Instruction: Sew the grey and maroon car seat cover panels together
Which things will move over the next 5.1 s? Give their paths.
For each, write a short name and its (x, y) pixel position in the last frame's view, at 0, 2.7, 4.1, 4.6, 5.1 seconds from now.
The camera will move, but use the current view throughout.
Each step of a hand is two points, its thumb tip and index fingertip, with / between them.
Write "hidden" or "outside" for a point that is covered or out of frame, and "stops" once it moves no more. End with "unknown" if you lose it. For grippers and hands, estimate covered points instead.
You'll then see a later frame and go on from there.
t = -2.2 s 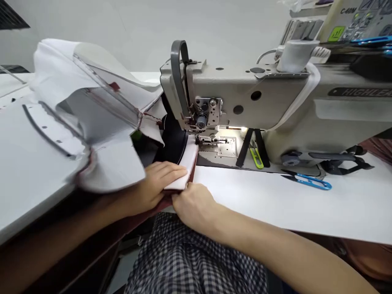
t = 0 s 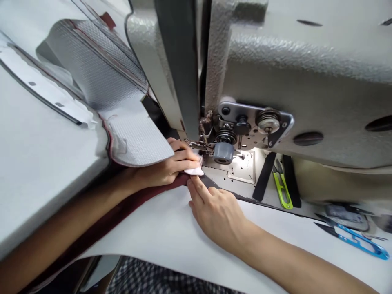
grey and maroon car seat cover: (70, 131) (63, 139) (50, 129) outside hidden
left hand: (186, 163)/(200, 167) (185, 153)/(194, 160) unknown
right hand: (195, 201)/(190, 181) (208, 174)/(199, 162) (212, 172)/(198, 166) (209, 175)/(196, 172) (115, 178)/(111, 156)

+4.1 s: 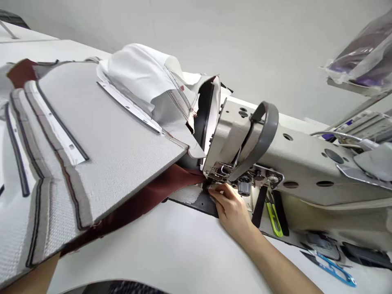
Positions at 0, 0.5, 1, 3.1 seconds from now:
grey and maroon car seat cover: (104, 151) (18, 172) hidden (70, 223)
right hand: (221, 198)/(209, 191) (219, 201)/(208, 197) (149, 197)/(148, 177) outside

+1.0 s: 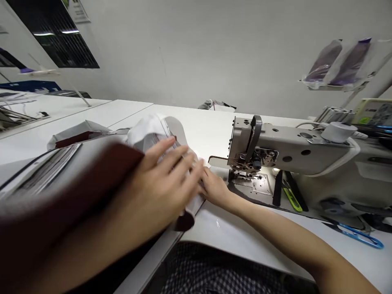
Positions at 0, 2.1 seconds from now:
grey and maroon car seat cover: (98, 184) (164, 193)
left hand: (194, 185)/(197, 176) (218, 187)/(220, 192)
right hand: (196, 184)/(193, 172) (206, 263)/(202, 238)

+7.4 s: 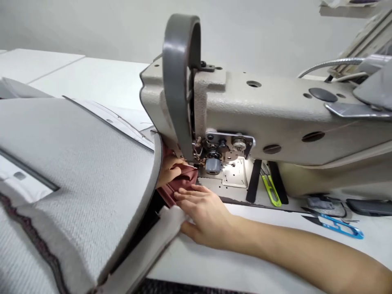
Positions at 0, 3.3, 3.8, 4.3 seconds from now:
grey and maroon car seat cover: (83, 188) (86, 161) (96, 150) (90, 154)
left hand: (180, 169)/(184, 171) (186, 180)/(186, 190) (186, 173)/(184, 182) unknown
right hand: (178, 225)/(174, 209) (192, 210)/(186, 207) (193, 198)/(185, 195) (193, 203)/(188, 194)

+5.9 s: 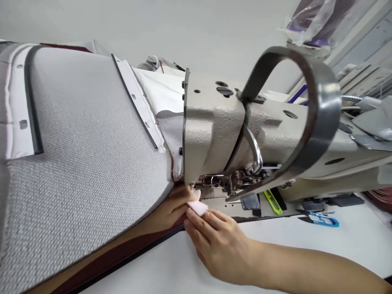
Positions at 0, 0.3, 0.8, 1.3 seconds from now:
grey and maroon car seat cover: (89, 155) (85, 153) (71, 157) (49, 160)
left hand: (191, 200)/(194, 207) (192, 203)/(195, 211) (180, 199)/(193, 202) (188, 209)/(199, 209)
right hand: (198, 239)/(186, 224) (196, 235)/(185, 220) (188, 254)/(181, 225) (206, 225)/(198, 213)

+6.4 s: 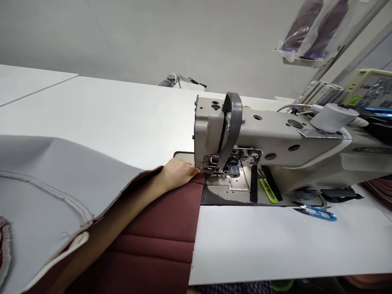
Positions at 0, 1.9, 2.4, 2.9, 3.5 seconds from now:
grey and maroon car seat cover: (92, 216) outside (92, 223) (105, 205) (110, 195)
light grey panel with black edge strip: hidden (189, 219) (148, 267) (156, 238) (170, 231)
left hand: (198, 169)/(190, 171) (168, 159)/(172, 133) (161, 221)/(172, 194) (198, 186)/(191, 191) (195, 181)/(190, 182)

